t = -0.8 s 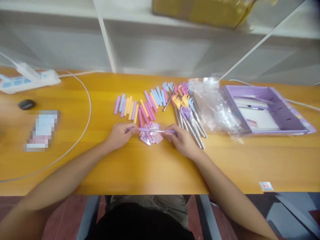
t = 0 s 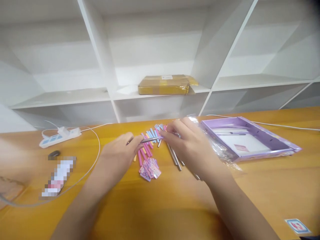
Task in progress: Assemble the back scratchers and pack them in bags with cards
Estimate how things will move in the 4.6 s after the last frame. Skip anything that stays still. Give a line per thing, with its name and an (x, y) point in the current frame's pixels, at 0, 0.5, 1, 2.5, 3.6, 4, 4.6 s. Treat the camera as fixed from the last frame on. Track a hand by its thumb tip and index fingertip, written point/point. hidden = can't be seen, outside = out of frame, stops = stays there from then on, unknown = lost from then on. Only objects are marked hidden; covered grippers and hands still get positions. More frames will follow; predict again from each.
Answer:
purple telescopic back scratcher: (149, 140) (151, 119) (163, 119) (155, 114) (142, 130) (144, 129) (151, 115)
left hand: (138, 146)/(140, 142) (111, 130)/(114, 128) (109, 130)/(107, 134) (114, 123)/(112, 121) (134, 132)/(131, 130) (134, 131)/(131, 130) (100, 124)/(95, 122)
right hand: (168, 135)/(163, 139) (198, 110)/(196, 114) (219, 109)/(222, 109) (202, 111)/(199, 110) (160, 128)/(156, 129) (164, 128)/(158, 129) (210, 111)/(207, 112)

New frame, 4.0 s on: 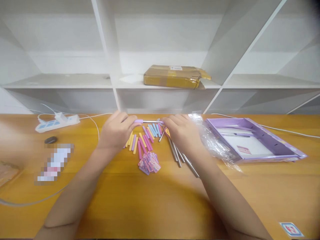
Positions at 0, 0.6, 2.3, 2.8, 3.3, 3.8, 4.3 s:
purple telescopic back scratcher: (148, 121) (156, 107) (166, 101) (158, 110) (151, 118) (145, 124) (145, 122)
left hand: (137, 122)/(133, 121) (99, 110)/(94, 108) (93, 105)/(90, 107) (126, 112)/(122, 114) (137, 122)/(133, 123) (140, 124)/(136, 127) (138, 124)/(135, 125)
right hand: (169, 122)/(162, 122) (221, 108)/(216, 108) (243, 98)/(245, 96) (200, 105)/(198, 107) (180, 116)/(174, 118) (166, 122)/(167, 129) (165, 124)/(162, 122)

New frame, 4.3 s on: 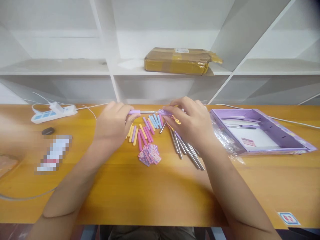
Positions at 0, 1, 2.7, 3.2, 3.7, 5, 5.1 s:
purple telescopic back scratcher: (145, 112) (159, 93) (160, 89) (175, 87) (173, 91) (149, 116) (149, 116)
left hand: (137, 114)/(134, 116) (96, 97)/(92, 97) (75, 92)/(74, 90) (84, 93)/(87, 93) (108, 97)/(109, 97) (143, 115)/(144, 116) (143, 116)/(143, 116)
right hand: (168, 114)/(164, 112) (229, 90)/(230, 95) (251, 91)/(247, 87) unknown

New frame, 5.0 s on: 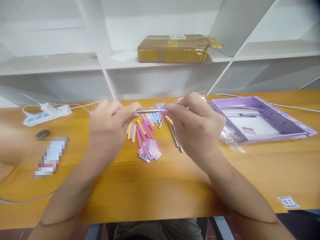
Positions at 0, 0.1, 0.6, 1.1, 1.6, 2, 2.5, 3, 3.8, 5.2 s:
purple telescopic back scratcher: (144, 111) (144, 111) (143, 111) (143, 108) (159, 88) (166, 87) (152, 88) (156, 83) (142, 99) (148, 114)
left hand: (137, 111)/(139, 111) (138, 111)/(138, 112) (137, 112)/(134, 113) (132, 108)/(130, 111) (72, 92)/(78, 96) (76, 93)/(78, 96) (71, 93)/(67, 99) (58, 91)/(63, 96) (112, 104)/(115, 104) (136, 116)/(135, 123)
right hand: (174, 106)/(166, 109) (173, 106)/(166, 111) (173, 107)/(169, 110) (173, 103)/(173, 109) (242, 82)/(250, 87) (260, 75)/(263, 84) (235, 81)/(240, 87) (249, 75)/(249, 80) (191, 94)/(182, 100) (174, 110)/(172, 115)

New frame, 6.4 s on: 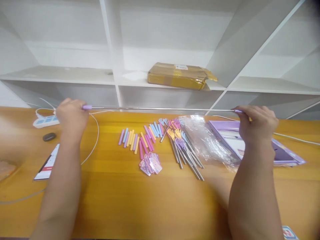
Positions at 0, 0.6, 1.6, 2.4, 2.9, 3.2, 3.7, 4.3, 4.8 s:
purple telescopic back scratcher: (160, 109) (166, 107) (166, 108) (143, 131) (144, 133) (144, 131) (145, 128) (156, 112) (160, 110)
left hand: (87, 109)/(83, 114) (95, 108)/(90, 115) (94, 112)/(96, 113) (127, 131)/(129, 134) (132, 131)/(133, 135) (130, 131)/(132, 134) (125, 126)/(126, 130) (84, 109)/(86, 113) (91, 110)/(93, 114)
right hand: (236, 108)/(235, 114) (245, 113)/(241, 109) (242, 109)/(236, 107) (169, 134)/(165, 135) (167, 140)/(162, 139) (168, 138)/(163, 138) (172, 130)/(167, 131) (231, 117)/(223, 114) (229, 116)/(227, 111)

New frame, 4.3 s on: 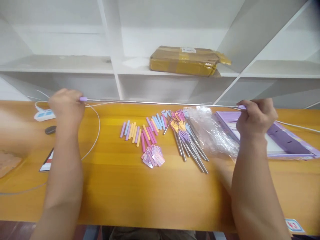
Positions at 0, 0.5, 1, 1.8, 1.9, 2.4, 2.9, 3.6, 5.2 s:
purple telescopic back scratcher: (159, 103) (163, 101) (160, 100) (158, 99) (159, 99) (149, 107) (150, 111) (140, 124) (172, 107)
left hand: (80, 101)/(83, 105) (88, 102)/(90, 106) (89, 104)/(87, 106) (80, 104)/(81, 107) (84, 104)/(84, 107) (113, 111)/(112, 114) (117, 113)/(118, 119) (124, 125)/(127, 129) (97, 107)/(98, 111)

